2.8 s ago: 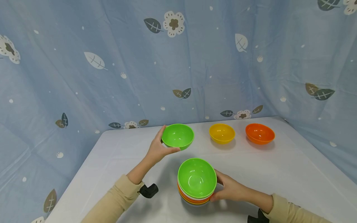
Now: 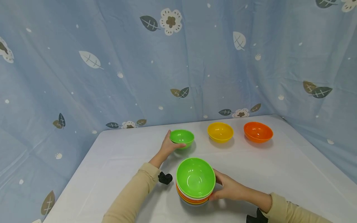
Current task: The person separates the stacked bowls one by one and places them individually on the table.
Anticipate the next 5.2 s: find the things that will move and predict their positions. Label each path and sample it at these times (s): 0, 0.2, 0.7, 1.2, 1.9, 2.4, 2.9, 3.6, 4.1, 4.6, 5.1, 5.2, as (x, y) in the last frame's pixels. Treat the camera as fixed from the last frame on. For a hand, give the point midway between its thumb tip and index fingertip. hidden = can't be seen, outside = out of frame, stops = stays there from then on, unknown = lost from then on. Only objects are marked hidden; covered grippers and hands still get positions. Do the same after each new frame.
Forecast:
left hand: (176, 138) (175, 138) (173, 138) (173, 137) (172, 137) (169, 137) (168, 137) (173, 143) (180, 152) (184, 167) (186, 174) (187, 175)

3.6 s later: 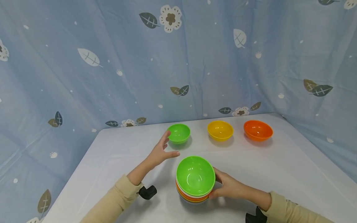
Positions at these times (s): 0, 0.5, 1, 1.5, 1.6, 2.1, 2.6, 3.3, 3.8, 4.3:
green bowl: (196, 176) (196, 176) (196, 176) (196, 176) (195, 175) (196, 176) (196, 176) (195, 174) (192, 168) (187, 161)
left hand: (173, 142) (180, 151) (185, 165) (186, 173) (187, 174) (188, 176) (188, 175) (187, 174) (185, 167) (179, 160)

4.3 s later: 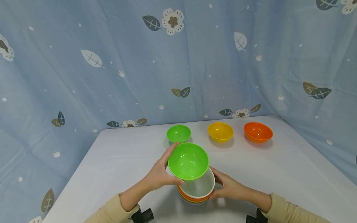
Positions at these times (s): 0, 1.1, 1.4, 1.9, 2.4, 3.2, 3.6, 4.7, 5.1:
green bowl: (189, 162) (169, 148) (165, 147) (158, 146) (152, 145) (146, 144) (143, 145) stops
left hand: (181, 161) (161, 149) (157, 149) (149, 147) (144, 147) (138, 146) (135, 146) stops

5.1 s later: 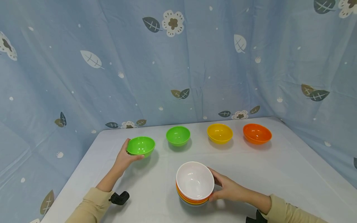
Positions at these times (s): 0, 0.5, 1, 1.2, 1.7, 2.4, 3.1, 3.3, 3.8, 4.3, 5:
green bowl: (141, 147) (141, 147) (140, 146) (140, 144) (140, 140) (138, 138) (136, 139) stops
left hand: (132, 148) (133, 147) (132, 147) (132, 146) (132, 143) (130, 142) (127, 143) (127, 143) (125, 144) (126, 145) (137, 148)

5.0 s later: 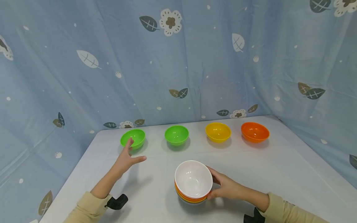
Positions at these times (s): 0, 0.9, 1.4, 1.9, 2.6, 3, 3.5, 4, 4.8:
white bowl: (194, 179) (194, 179) (194, 179) (194, 179) (194, 179) (195, 178) (198, 173) (207, 164) (223, 158)
left hand: (135, 148) (156, 163) (167, 173) (177, 181) (182, 183) stops
right hand: (202, 181) (203, 179) (202, 178) (199, 177) (200, 179) (201, 178) (204, 172) (213, 165) (230, 158)

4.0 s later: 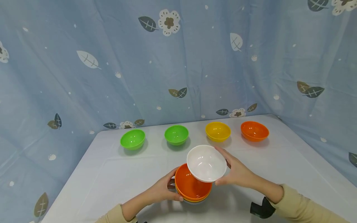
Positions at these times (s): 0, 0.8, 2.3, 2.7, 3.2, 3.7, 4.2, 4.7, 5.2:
white bowl: (206, 164) (222, 157) (253, 154) (259, 155) (265, 157) (268, 158) (271, 158) stops
right hand: (213, 164) (229, 157) (262, 156) (268, 158) (274, 159) (278, 160) stops

